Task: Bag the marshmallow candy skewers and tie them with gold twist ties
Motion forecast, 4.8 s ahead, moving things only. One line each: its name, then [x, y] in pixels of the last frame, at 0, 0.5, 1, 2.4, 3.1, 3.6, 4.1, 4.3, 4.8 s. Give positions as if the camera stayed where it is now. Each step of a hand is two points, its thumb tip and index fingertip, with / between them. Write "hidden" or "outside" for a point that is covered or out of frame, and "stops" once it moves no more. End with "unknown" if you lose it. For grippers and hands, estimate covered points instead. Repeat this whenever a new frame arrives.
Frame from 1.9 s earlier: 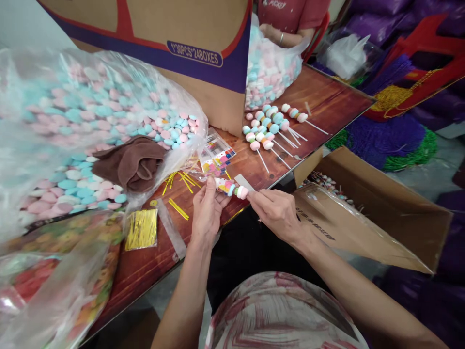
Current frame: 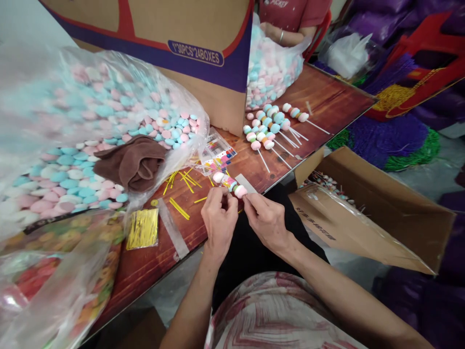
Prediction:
marshmallow candy skewer: [230, 184] [229, 179] [222, 187] [219, 187] [228, 185] [227, 185] [225, 180] [224, 176] [224, 182]
small clear printed candy bag: [224, 181] [222, 175] [217, 183] [216, 183] [222, 181] [222, 180] [220, 175] [220, 172] [219, 176]
left hand: [229, 196]/[233, 197] [218, 184]/[223, 187] [220, 173]/[226, 181] [215, 176]/[227, 178] [231, 175]/[240, 180] [227, 176]/[235, 181] [228, 174]/[233, 179] [224, 173]/[236, 179] [224, 173]/[229, 178]
right hand: [246, 198]/[245, 208] [246, 195]/[243, 202] [238, 206]/[232, 208] [238, 204]/[226, 192] [237, 195]/[239, 207] [236, 193]/[238, 205] [234, 190]/[237, 204] [235, 185]/[236, 198] [237, 202]/[238, 213]

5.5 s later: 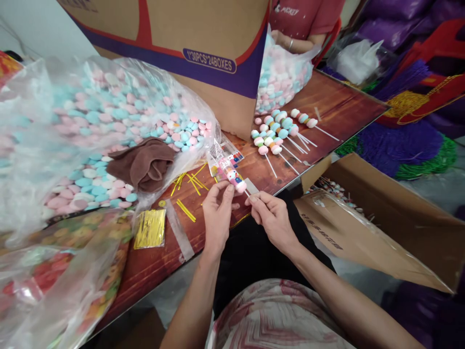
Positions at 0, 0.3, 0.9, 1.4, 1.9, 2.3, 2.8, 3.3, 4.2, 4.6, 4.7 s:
marshmallow candy skewer: [234, 177] [235, 177] [233, 180] [233, 179] [232, 180] [232, 180] [229, 183] [229, 188] [224, 183] [218, 187] [221, 187]
small clear printed candy bag: [230, 173] [232, 172] [229, 175] [229, 174] [228, 175] [228, 175] [225, 178] [224, 182] [220, 179] [215, 184] [218, 184]
left hand: [235, 186]/[234, 184] [238, 188]/[236, 183] [229, 190]/[235, 191] [233, 192]/[234, 191] [227, 192]/[234, 190] [229, 192]/[235, 189] [227, 189]/[227, 193] [225, 172]/[235, 180] [240, 186]/[244, 186] [208, 173]/[218, 172] [211, 175]/[220, 173]
right hand: [251, 195]/[249, 207] [250, 199]/[248, 209] [248, 203]/[247, 212] [250, 202]/[247, 210] [249, 204]/[247, 212] [248, 205]/[244, 211] [246, 206]/[244, 213] [244, 210]/[240, 214] [240, 199]/[233, 200] [237, 204]/[233, 199] [239, 204]/[234, 191]

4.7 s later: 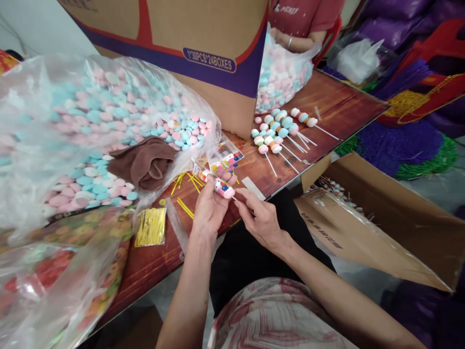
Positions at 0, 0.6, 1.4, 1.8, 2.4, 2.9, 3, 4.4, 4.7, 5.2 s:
marshmallow candy skewer: [221, 186] [220, 190] [220, 187] [219, 177] [216, 177] [200, 180] [198, 183] [166, 201] stops
small clear printed candy bag: [218, 183] [216, 186] [217, 184] [217, 174] [215, 176] [199, 179] [197, 182] [165, 199] stops
left hand: [211, 174]/[220, 172] [210, 179]/[221, 182] [221, 176]/[224, 182] [231, 184]/[238, 187] [211, 189]/[230, 185] [221, 190]/[227, 188] [219, 192]/[225, 188] [169, 214]/[174, 223] [166, 215]/[171, 220] [170, 215]/[165, 218]
right hand: [238, 203]/[234, 190] [238, 210]/[227, 199] [241, 208]/[236, 210] [237, 201]/[235, 209] [235, 206]/[237, 219] [225, 210]/[229, 220] [222, 208]/[225, 218] [203, 209]/[201, 210] [212, 198]/[209, 200] [202, 208]/[202, 211]

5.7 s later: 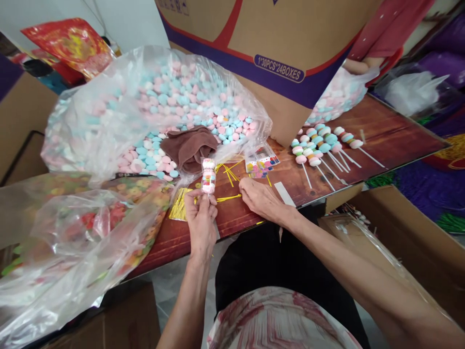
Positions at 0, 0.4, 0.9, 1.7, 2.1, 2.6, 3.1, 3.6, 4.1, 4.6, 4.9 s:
marshmallow candy skewer: [208, 179] [210, 178] [207, 178] [206, 178] [203, 178] [203, 178] [202, 177] [204, 178] [203, 177] [209, 167] [223, 164]
small clear printed candy bag: [208, 177] [210, 177] [207, 176] [206, 176] [203, 176] [203, 176] [202, 175] [204, 176] [203, 175] [209, 165] [223, 162]
gold twist tie: hidden hidden hidden hidden hidden hidden hidden hidden hidden [233, 170] [228, 179]
bunch of loose gold twist ties: [228, 174] [228, 174] [228, 174] [220, 173] [220, 176] [220, 179] [227, 191] [225, 189] [234, 186] stops
left hand: [212, 194]/[204, 194] [214, 193]/[205, 193] [213, 193]/[204, 194] [211, 192]/[203, 195] [209, 192]/[200, 195] [209, 193]/[201, 195] [207, 193]/[200, 195] [209, 192]/[201, 196] [210, 191]/[203, 194] [217, 180]/[210, 184] [230, 177]/[222, 182]
right hand: [246, 191]/[241, 192] [236, 197]/[233, 200] [236, 180]/[239, 178] [226, 172]/[227, 176] [230, 169]/[227, 171] [223, 169]/[216, 167] [240, 182]/[234, 186] [232, 194]/[234, 195] [244, 179]/[238, 183] [246, 175]/[241, 175] [241, 179]/[234, 180]

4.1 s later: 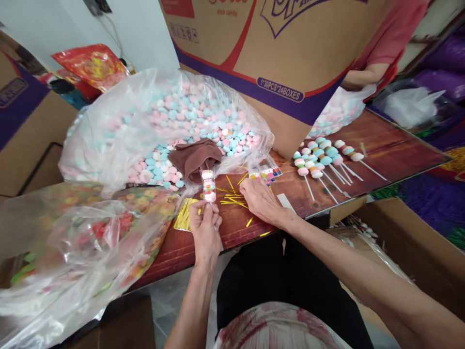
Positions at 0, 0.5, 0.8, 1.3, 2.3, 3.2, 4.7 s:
marshmallow candy skewer: [209, 188] [215, 179] [228, 176] [226, 176] [244, 179] [271, 192] [417, 229]
small clear printed candy bag: [209, 186] [215, 177] [228, 174] [226, 174] [245, 177] [272, 190] [417, 226]
gold twist tie: hidden [238, 182] [233, 190] [230, 191] [234, 192] [274, 210] hidden
bunch of loose gold twist ties: [233, 199] [233, 199] [233, 199] [233, 199] [233, 199] [233, 199] [258, 194]
left hand: [215, 203]/[208, 205] [222, 191]/[215, 195] [235, 190]/[227, 193] [232, 189]/[226, 195] [242, 190]/[239, 199] [275, 208]/[269, 207] [258, 182]/[266, 180]
right hand: [248, 190]/[242, 194] [250, 186]/[245, 186] [245, 191]/[239, 192] [243, 193]/[237, 197] [247, 194]/[247, 201] [283, 207]/[276, 213] [395, 225]/[380, 223]

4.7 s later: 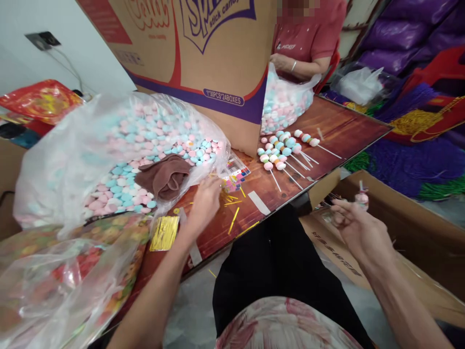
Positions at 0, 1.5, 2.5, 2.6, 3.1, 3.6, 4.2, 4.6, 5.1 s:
bunch of loose gold twist ties: [230, 199] [209, 211] [209, 216] [209, 216] [209, 209] [206, 214] [210, 211] [210, 210] [212, 208]
left hand: [224, 187]/[233, 184] [206, 170]/[212, 167] [201, 213]/[198, 191] [194, 218]/[191, 197] [209, 219]/[202, 197] [197, 213]/[194, 208] [204, 217]/[203, 201] [204, 210]/[208, 213] [201, 212]/[205, 212]
right hand: [344, 201]/[335, 202] [208, 187]/[214, 171] [206, 227]/[209, 204] [218, 219]/[217, 203] [215, 212]/[210, 205] [206, 231]/[211, 206] [212, 215]/[208, 201] [217, 205]/[214, 208] [215, 206]/[212, 206]

